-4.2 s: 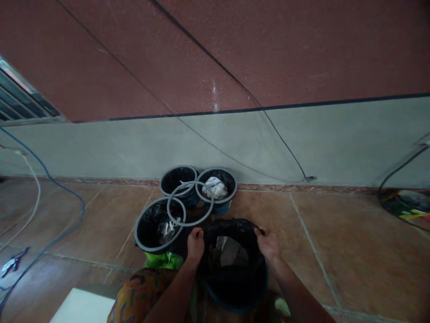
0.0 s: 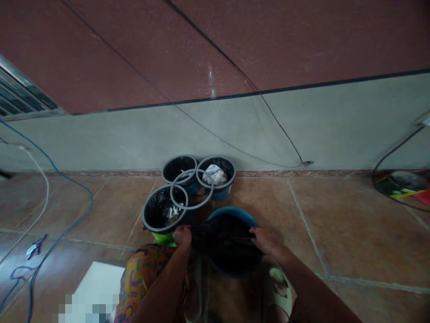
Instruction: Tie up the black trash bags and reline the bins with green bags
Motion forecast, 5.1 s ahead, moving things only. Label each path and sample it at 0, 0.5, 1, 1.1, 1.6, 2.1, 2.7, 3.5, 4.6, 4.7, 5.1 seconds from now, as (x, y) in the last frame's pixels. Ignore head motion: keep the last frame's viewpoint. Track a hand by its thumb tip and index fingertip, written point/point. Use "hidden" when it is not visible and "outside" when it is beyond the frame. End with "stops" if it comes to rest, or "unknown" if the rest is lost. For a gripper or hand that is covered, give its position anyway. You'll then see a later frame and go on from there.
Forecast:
black trash bag with red drawstring: (227, 246) (228, 242) (234, 242) (236, 242) (235, 241) (234, 241) (231, 240) (229, 241) (233, 239) stops
right hand: (254, 239)/(249, 235) (257, 231)/(261, 238) (247, 210)/(246, 217) (246, 209)/(244, 214) (238, 209)/(235, 208) (235, 225)/(232, 215) (234, 219)/(232, 222) (224, 224)/(228, 225) (277, 242)/(275, 239) unknown

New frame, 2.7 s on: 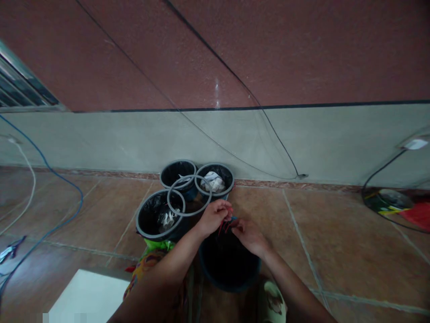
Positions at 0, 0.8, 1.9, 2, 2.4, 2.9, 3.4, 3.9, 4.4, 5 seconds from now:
left hand: (230, 213)/(232, 208) (237, 215)/(241, 212) (226, 219)/(228, 223) (227, 219)/(228, 224) (236, 222)/(235, 230) (245, 237)/(242, 241) (237, 228)/(238, 230) (235, 229)/(240, 235) (235, 223)/(234, 230) (237, 222)/(234, 230)
right hand: (233, 229)/(230, 231) (223, 234)/(226, 235) (274, 254)/(273, 251) unknown

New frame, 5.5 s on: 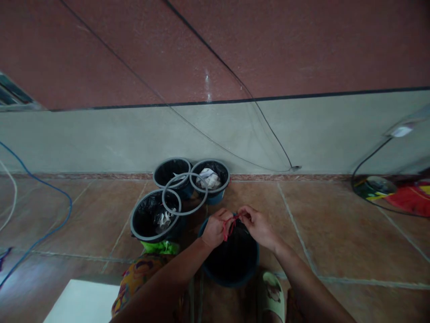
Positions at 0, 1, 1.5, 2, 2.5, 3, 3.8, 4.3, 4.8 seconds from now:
left hand: (234, 219)/(232, 227) (230, 225)/(229, 231) (228, 224)/(224, 232) (237, 237)/(237, 237) (236, 226)/(237, 231) (233, 228)/(230, 227) (229, 222)/(236, 224) (230, 222)/(235, 228) (225, 226)/(228, 231)
right hand: (241, 218)/(236, 215) (246, 226)/(244, 231) (249, 230)/(247, 234) (231, 230)/(239, 237) (234, 231)/(228, 227) (235, 228)/(231, 232) (235, 224)/(228, 227) (237, 225)/(233, 231) (243, 225)/(240, 228)

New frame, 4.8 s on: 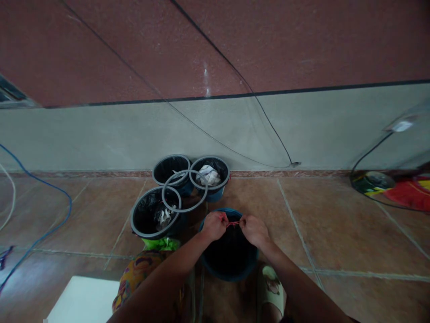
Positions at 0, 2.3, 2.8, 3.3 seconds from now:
black trash bag with red drawstring: (231, 246) (242, 179) (236, 185) (234, 186)
left hand: (224, 222)/(228, 227) (247, 197)/(243, 186) (236, 199)/(234, 192) (213, 212)/(216, 210)
right hand: (243, 221)/(240, 224) (246, 170)/(243, 168) (238, 184)/(242, 177) (233, 189)/(234, 179)

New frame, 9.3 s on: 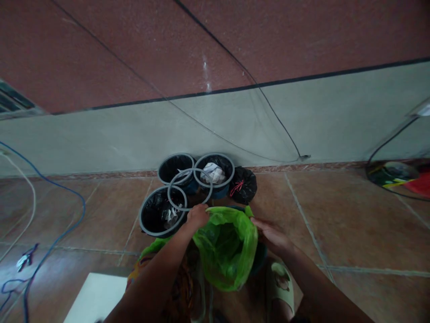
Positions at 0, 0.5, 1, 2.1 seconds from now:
right hand: (250, 220)/(244, 222) (266, 236)/(261, 235) (262, 222)/(260, 225) (257, 213)/(255, 220)

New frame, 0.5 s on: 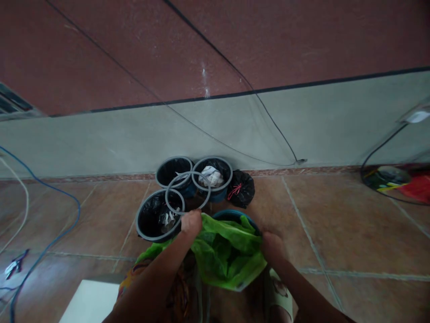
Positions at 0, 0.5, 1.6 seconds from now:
right hand: (264, 239)/(259, 239) (260, 225)/(258, 229) (255, 216)/(253, 224)

